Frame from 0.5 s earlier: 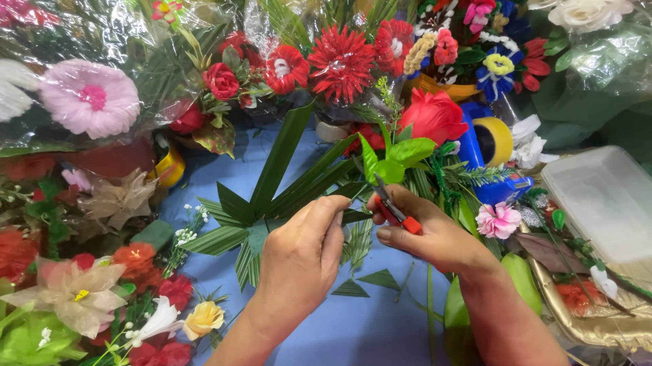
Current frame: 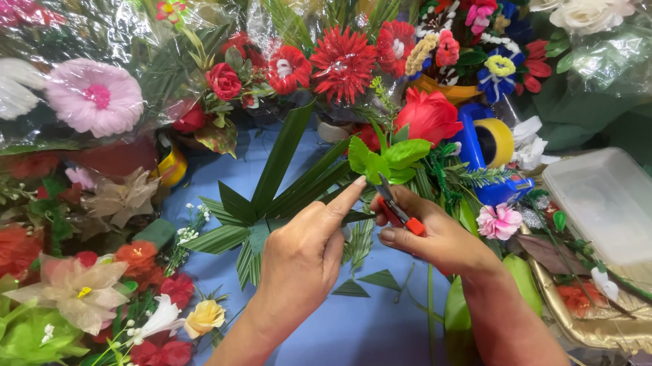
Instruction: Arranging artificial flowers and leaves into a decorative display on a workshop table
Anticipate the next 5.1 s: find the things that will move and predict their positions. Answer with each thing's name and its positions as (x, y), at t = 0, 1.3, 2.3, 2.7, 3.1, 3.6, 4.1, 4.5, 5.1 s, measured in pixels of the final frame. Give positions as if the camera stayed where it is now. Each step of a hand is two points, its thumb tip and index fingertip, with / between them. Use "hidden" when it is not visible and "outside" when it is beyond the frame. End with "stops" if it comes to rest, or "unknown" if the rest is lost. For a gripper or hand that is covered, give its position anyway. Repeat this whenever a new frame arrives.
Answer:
red artificial rose with green stem and leaves: (410, 137) (414, 133) (427, 146) (429, 149) (432, 143) (417, 130) (414, 131) (368, 123) (357, 182)
red-handled pruning snips: (396, 210) (398, 218) (389, 220) (385, 224) (382, 222) (376, 223) (377, 227) (436, 222) (394, 219)
left hand: (331, 225)/(359, 180) (337, 217)/(338, 190) (351, 223)/(364, 219) (351, 223)/(364, 227) (357, 220)/(369, 223) (354, 217)/(361, 219) (347, 220)/(360, 218) (315, 231)/(331, 213) (308, 262)/(321, 252)
right hand: (383, 233)/(374, 211) (377, 240)/(374, 212) (373, 247)/(375, 226) (368, 253)/(381, 227) (365, 248)/(380, 230) (363, 244)/(371, 234) (363, 244)/(368, 226) (416, 238)/(422, 211) (375, 235)/(411, 209)

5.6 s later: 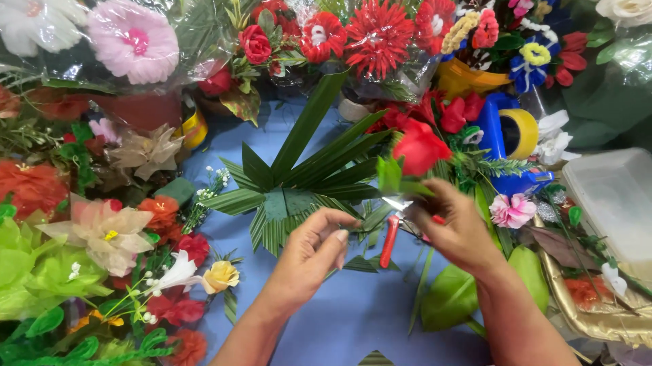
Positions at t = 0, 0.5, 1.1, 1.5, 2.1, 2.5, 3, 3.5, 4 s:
red artificial rose with green stem and leaves: (407, 166) (421, 172) (411, 193) (380, 256) (352, 288) (391, 163) (361, 262) (391, 167) (322, 258)
left hand: (343, 234)/(356, 227) (362, 230)/(365, 234) (351, 228)/(349, 242) (343, 231)/(330, 246) (335, 224)/(340, 232) (357, 238)/(364, 243) (350, 237)/(351, 231) (358, 244)/(358, 250) (356, 254)/(344, 242)
right hand: (411, 211)/(404, 194) (370, 219)/(370, 214) (364, 220)/(362, 212) (354, 247)/(348, 221) (348, 246)/(337, 226) (370, 210)/(363, 222) (354, 241)/(353, 222) (372, 214)/(366, 225) (359, 241)/(343, 218)

